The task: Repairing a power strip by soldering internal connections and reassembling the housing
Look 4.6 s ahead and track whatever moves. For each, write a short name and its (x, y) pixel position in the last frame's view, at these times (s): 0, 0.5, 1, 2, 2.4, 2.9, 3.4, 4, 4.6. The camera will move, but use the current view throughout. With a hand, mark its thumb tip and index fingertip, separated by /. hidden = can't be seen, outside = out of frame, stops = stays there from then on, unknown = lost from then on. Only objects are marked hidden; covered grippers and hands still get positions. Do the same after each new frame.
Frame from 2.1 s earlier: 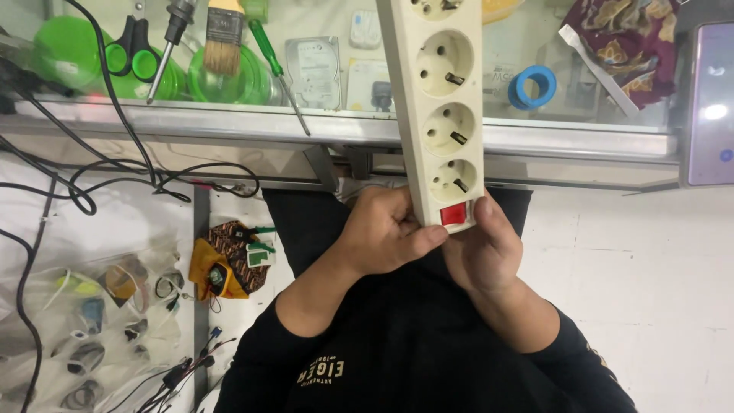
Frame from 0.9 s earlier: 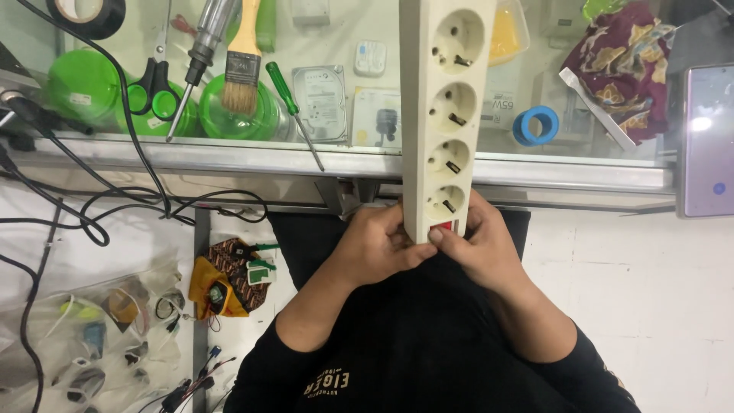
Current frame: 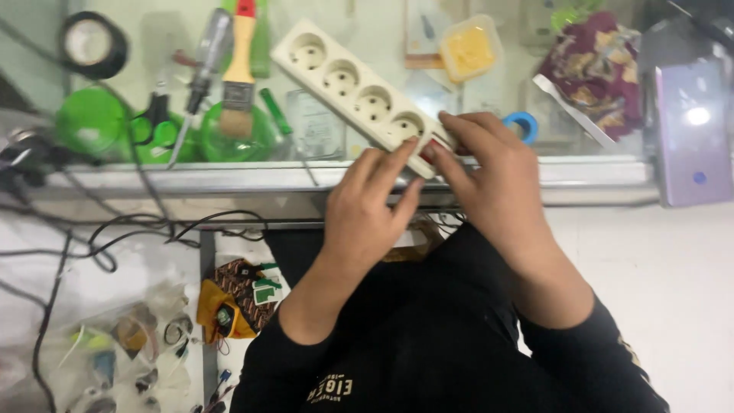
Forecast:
white four-socket power strip: (360, 98) (389, 109) stops
white power cord with plug: (475, 175) (457, 174) (466, 187) (429, 342) (440, 343) (455, 411) (486, 378) (347, 376) outside
left hand: (419, 181)/(414, 141) (403, 188)/(400, 153) (395, 306)/(403, 299) (333, 264)/(333, 268) (326, 331)/(319, 329) (336, 265)/(333, 250) (344, 241)/(343, 247) (278, 390)/(293, 398) outside/(467, 336)
right hand: (430, 152)/(442, 119) (484, 246)/(481, 252) (434, 243)/(437, 240) (554, 361)/(538, 359) (485, 307)/(484, 306) (637, 321)/(614, 348) (674, 289)/(633, 320) (544, 282)/(536, 284) outside/(468, 404)

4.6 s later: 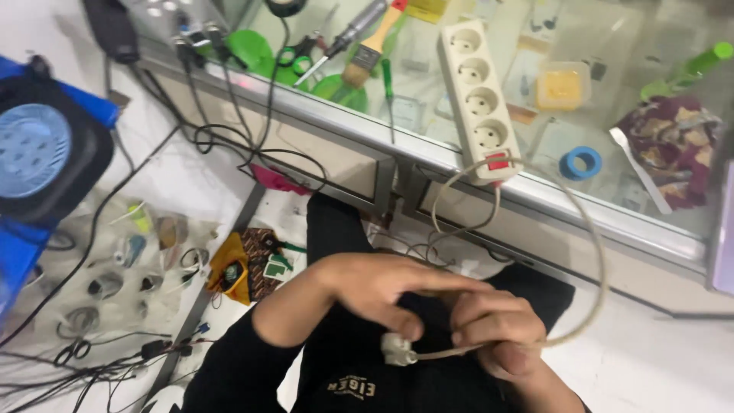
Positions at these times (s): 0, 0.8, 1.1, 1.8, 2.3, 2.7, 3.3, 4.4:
white power cord with plug: (398, 349) (449, 195) (535, 237) (677, 161) (654, 161) (658, 162) (613, 52) (595, 78)
left hand: (418, 323)/(474, 283) (450, 233)/(457, 240) (411, 185)/(427, 188) outside outside outside outside outside
right hand: (498, 353)/(452, 341) (475, 256)/(455, 221) (522, 260)/(521, 240) (693, 157)/(657, 174) (680, 158)/(649, 152) (684, 160)/(651, 155) (613, 33)/(607, 34) (595, 44)/(580, 28)

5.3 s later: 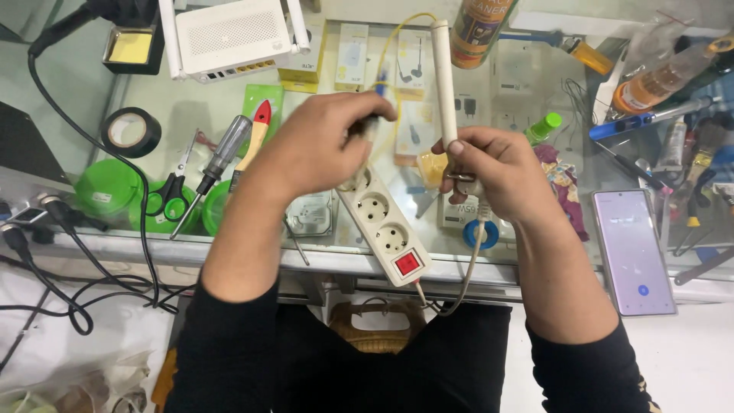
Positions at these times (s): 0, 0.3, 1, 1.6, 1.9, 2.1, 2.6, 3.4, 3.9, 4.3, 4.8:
white power cord with plug: (474, 187) (476, 182) (482, 184) (482, 186) (483, 179) (491, 167) (496, 165) (476, 175) stops
two-probe tester with yellow wire: (445, 89) (451, 84) (472, 78) (470, 86) (484, 73) (511, 57) (540, 55) (470, 68) stops
left hand: (361, 140)/(394, 119) (346, 154)/(334, 152) (158, 47)/(147, 51) (224, 80)/(238, 68) (264, 147)/(278, 89) (218, 217)/(263, 171) (27, 144)/outside (335, 115)/(329, 118) (343, 125)/(333, 127) (340, 118)/(333, 119) (356, 153)/(350, 158)
right hand: (450, 147)/(437, 148) (457, 144)/(444, 148) (469, 141)/(455, 142) (467, 144)/(452, 146) (472, 134)/(457, 137) (485, 117)/(471, 125) (494, 113)/(478, 120) (466, 131)/(453, 134) stops

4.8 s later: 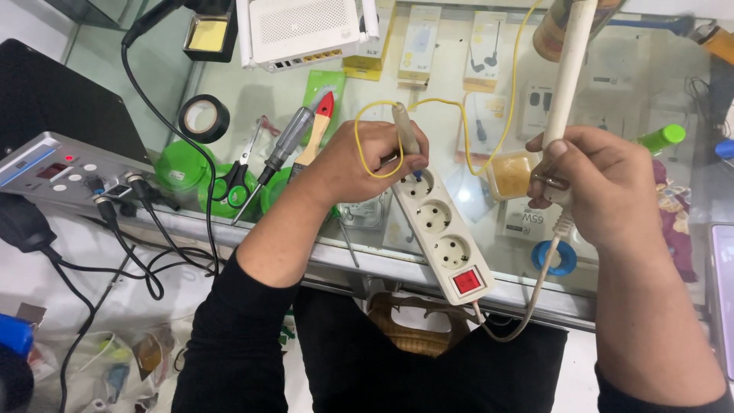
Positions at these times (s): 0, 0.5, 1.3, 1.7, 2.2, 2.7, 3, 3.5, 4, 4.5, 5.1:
two-probe tester with yellow wire: (569, 75) (567, 74) (564, 74) (565, 102) (570, 110) (565, 102) (574, 95) (565, 78) (554, 80) stops
left hand: (423, 160)/(414, 164) (417, 155)/(413, 155) (407, 145)/(400, 145) (403, 151)/(397, 143) (450, 325)/(446, 317) (445, 322)/(449, 315) (430, 232)/(426, 203) (407, 123)/(387, 133) (414, 131)/(391, 132) (412, 131)/(390, 130) (411, 144)/(385, 149)

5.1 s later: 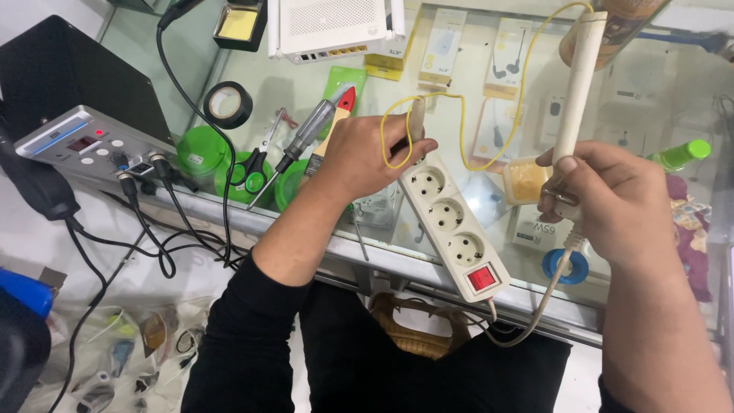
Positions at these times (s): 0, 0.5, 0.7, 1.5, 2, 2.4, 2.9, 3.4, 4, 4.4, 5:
two-probe tester with yellow wire: (578, 88) (573, 88) (574, 89) (574, 90) (573, 90) (571, 91) (573, 92) (572, 96) (570, 100) (580, 98) (565, 100)
left hand: (429, 142)/(402, 145) (426, 140)/(411, 143) (417, 132)/(406, 133) (430, 150)/(407, 150) (431, 149)/(400, 153) (430, 149)/(407, 149) (424, 148)/(409, 151) (464, 223)/(444, 207) (470, 221)/(447, 201) (450, 222)/(454, 190) (460, 220)/(445, 190)

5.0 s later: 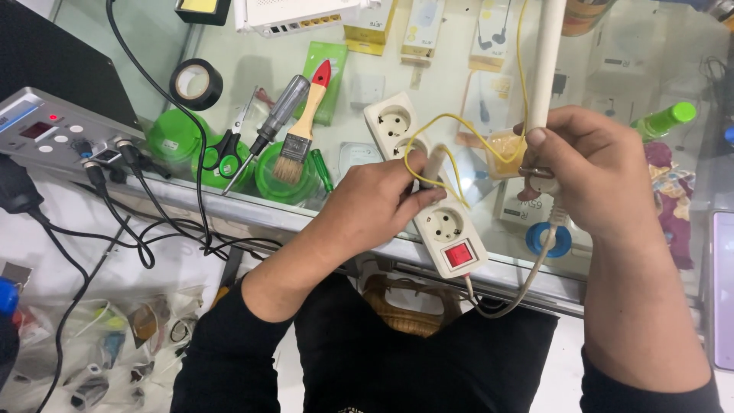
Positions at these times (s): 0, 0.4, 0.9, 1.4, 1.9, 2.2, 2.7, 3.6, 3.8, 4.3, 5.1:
two-probe tester with yellow wire: (544, 64) (535, 67) (543, 65) (579, 59) (588, 62) (573, 66) (571, 70) (559, 72) (559, 74) (558, 76) (554, 81)
left hand: (439, 196)/(424, 166) (437, 190)/(423, 151) (436, 190)/(422, 147) (435, 190)/(426, 151) (436, 193)/(423, 156) (436, 192)/(426, 158) (435, 178)/(422, 171) (445, 175)/(428, 141) (438, 189)/(436, 174) (434, 183)/(428, 172) (470, 220)/(447, 195)
right hand: (529, 134)/(522, 139) (527, 138)/(520, 141) (531, 134)/(527, 136) (549, 115)/(553, 116) (556, 116)/(544, 126) (542, 126)/(539, 127) (538, 129)/(535, 126) (532, 133)/(530, 132) stops

